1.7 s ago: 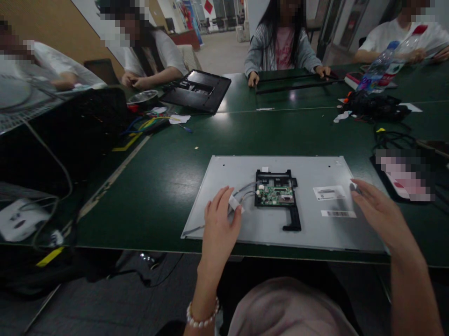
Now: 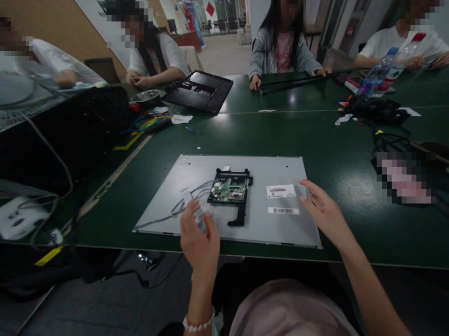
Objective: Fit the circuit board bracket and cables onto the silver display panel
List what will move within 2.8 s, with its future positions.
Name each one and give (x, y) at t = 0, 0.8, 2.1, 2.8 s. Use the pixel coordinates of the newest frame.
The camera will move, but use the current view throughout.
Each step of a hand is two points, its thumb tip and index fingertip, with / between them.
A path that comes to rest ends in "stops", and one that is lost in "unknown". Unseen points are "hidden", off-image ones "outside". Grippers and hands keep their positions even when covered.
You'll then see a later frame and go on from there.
silver display panel: (235, 200) (230, 198) (217, 197) (217, 197)
black circuit board bracket with cables: (229, 190) (229, 190) (214, 188) (157, 178)
left hand: (207, 214)/(194, 200) (212, 214)/(206, 204) (226, 208)/(213, 211) (167, 187)/(161, 198)
right hand: (302, 198)/(299, 184) (287, 209)/(284, 188) (270, 216)/(266, 195) (272, 218)/(266, 199)

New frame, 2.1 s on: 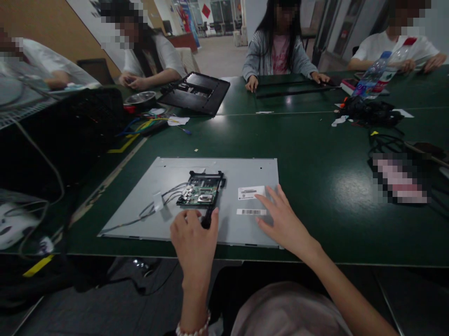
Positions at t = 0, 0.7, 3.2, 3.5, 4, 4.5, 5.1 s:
black circuit board bracket with cables: (201, 192) (142, 182) (181, 187) stops
small white tape piece: (199, 170) hidden (120, 180) hidden hidden hidden hidden
left hand: (215, 212)/(202, 215) (154, 191)/(148, 202) (125, 171)/(127, 171) (133, 172)/(139, 173) unknown
right hand: (259, 219)/(256, 197) (261, 221)/(256, 202) (277, 197)/(280, 178) (288, 190)/(286, 174) (297, 190)/(292, 175) (301, 194)/(296, 177) (307, 195)/(298, 178)

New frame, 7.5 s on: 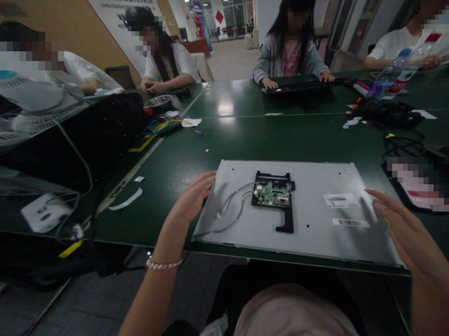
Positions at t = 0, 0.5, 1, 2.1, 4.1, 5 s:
black circuit board bracket with cables: (273, 194) (273, 194) (273, 194) (287, 201) (286, 200) (295, 202)
left hand: (215, 179)/(217, 174) (218, 182)/(219, 176) (220, 185)/(221, 176) (265, 214)/(274, 187) unknown

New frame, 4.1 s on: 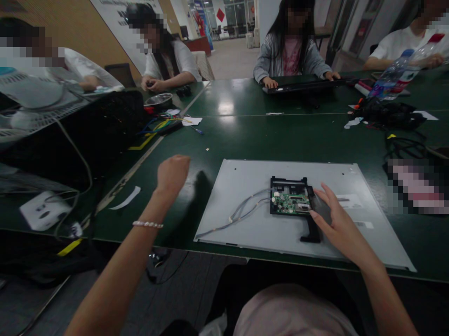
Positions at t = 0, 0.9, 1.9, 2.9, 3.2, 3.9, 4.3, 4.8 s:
long white tape strip: (126, 200) (126, 200) (126, 200) (128, 199) (129, 199) (176, 181) (242, 212) (242, 217)
right hand: (313, 213)/(322, 185) (321, 217)/(327, 188) (323, 217)/(329, 188) (316, 216)/(322, 188) unknown

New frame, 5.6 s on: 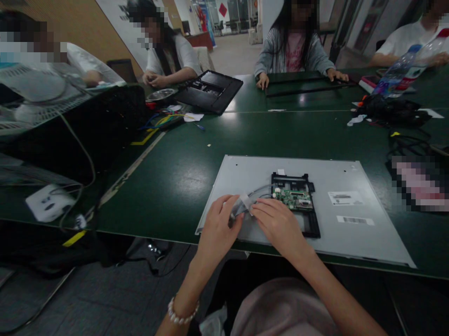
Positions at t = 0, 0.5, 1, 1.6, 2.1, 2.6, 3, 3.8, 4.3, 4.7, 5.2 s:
silver display panel: (297, 206) (297, 206) (297, 206) (297, 206) (297, 206) (297, 206) (297, 206) (295, 199) (286, 199) (278, 197) (269, 195)
long white tape strip: (246, 202) (252, 198) (248, 195) (244, 197) (248, 203) (256, 199) (260, 189) stops
left hand: (239, 213)/(241, 198) (243, 216)/(255, 202) (243, 215)/(252, 201) (246, 209)/(249, 197) (250, 210)/(248, 195) (252, 205)/(251, 187) (230, 198)/(226, 183) (229, 197)/(224, 185) (224, 201)/(218, 187) (226, 204)/(222, 192) (230, 205)/(227, 196)
right hand: (257, 216)/(247, 213) (257, 216)/(248, 214) (257, 216)/(249, 215) (250, 248)/(248, 217) (258, 249)/(251, 223) (379, 208)/(379, 187) (394, 204)/(391, 190) (410, 196)/(397, 183) (404, 191)/(385, 180) (397, 188)/(379, 175) (369, 190)/(368, 173)

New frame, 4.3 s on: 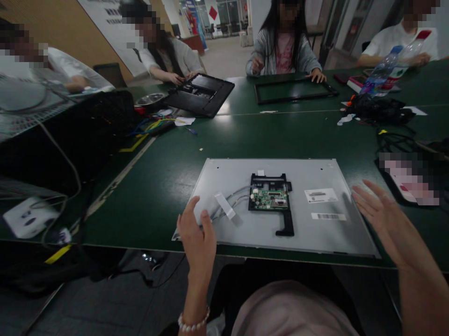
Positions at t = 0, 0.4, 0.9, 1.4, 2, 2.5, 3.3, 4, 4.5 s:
silver display panel: (274, 204) (266, 203) (256, 202) (244, 201) (233, 199) (187, 201) stops
black circuit board bracket with cables: (269, 195) (269, 195) (269, 195) (269, 195) (269, 195) (269, 195) (156, 199) (103, 177) (157, 185)
left hand: (203, 213)/(198, 198) (205, 217)/(202, 204) (210, 217)/(207, 208) (216, 217)/(211, 208) (223, 217)/(216, 207) (181, 219)/(174, 210) (187, 213)/(176, 217) (141, 196)/(134, 203) (184, 203)/(175, 213)
right hand: (380, 196)/(364, 184) (373, 193)/(359, 179) (346, 197)/(347, 178) (315, 210)/(324, 179) (296, 211)/(301, 179) (240, 221)/(239, 191) (232, 226)/(229, 199) (244, 224)/(239, 199) (242, 223)/(236, 206)

